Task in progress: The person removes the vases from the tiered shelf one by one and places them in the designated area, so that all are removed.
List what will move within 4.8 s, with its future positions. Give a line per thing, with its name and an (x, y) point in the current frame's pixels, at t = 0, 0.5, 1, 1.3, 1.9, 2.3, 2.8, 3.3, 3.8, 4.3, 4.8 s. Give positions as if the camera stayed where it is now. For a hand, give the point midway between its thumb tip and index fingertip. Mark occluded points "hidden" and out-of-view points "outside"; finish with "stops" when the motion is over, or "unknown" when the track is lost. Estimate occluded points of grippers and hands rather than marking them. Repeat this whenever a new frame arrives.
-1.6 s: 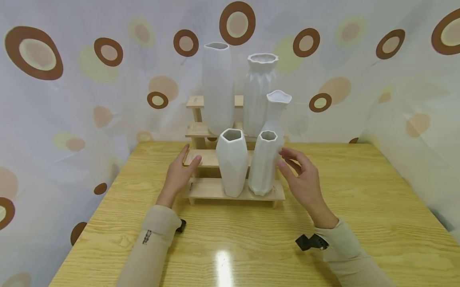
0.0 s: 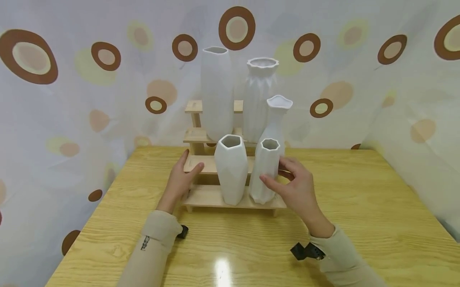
small ribbed white vase: (265, 171) (268, 173) (279, 173) (291, 174) (310, 168) (311, 161) (307, 155) (306, 150) (302, 143) (298, 138) (292, 135)
right hand: (270, 167) (272, 169) (284, 167) (294, 168) (313, 163) (314, 156) (308, 150) (307, 144) (302, 139) (299, 133) (293, 131)

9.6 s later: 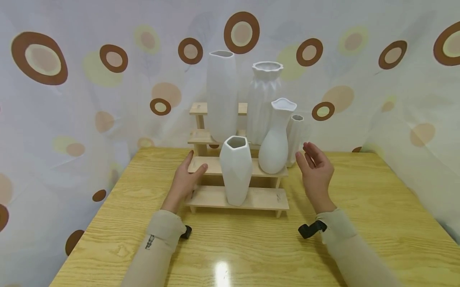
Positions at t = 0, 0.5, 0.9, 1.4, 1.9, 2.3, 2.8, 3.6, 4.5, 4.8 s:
right hand: (305, 148) (305, 147) (304, 147) (299, 149) (288, 155) (277, 159) (265, 167) (249, 171) (242, 172) (244, 174)

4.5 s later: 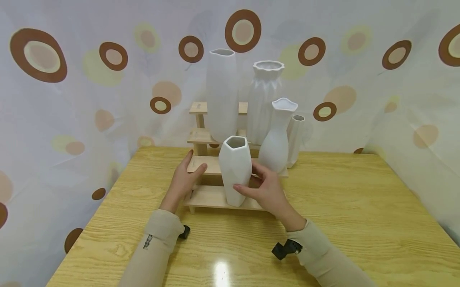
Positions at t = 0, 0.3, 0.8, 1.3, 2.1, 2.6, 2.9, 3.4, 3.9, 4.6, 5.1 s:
faceted white vase with pentagonal mouth: (236, 171) (237, 171) (241, 171) (248, 169) (275, 162) (292, 157) (304, 152) (324, 144) (329, 138) (324, 139) (322, 140)
right hand: (242, 173) (244, 174) (248, 175) (256, 175) (280, 170) (295, 165) (307, 161) (325, 153) (329, 146) (323, 143) (320, 144)

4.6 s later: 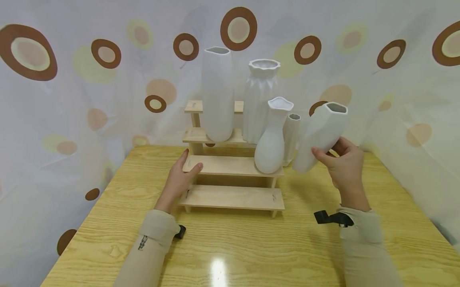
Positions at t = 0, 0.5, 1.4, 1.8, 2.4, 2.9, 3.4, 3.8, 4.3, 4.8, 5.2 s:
faceted white vase with pentagonal mouth: (319, 138) (318, 139) (313, 141) stops
right hand: (319, 142) (316, 143) (311, 143) (311, 141) (311, 138) (311, 139) (309, 140) (310, 141) (309, 142) (316, 142) (321, 142)

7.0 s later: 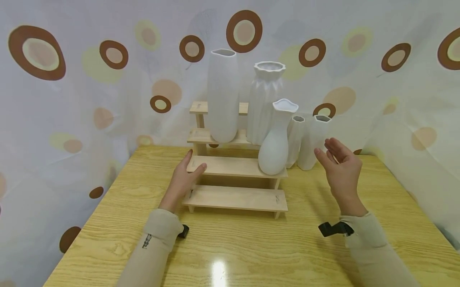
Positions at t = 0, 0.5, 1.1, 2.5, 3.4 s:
right hand: (324, 144) (321, 143) (313, 140) (292, 135) (282, 140)

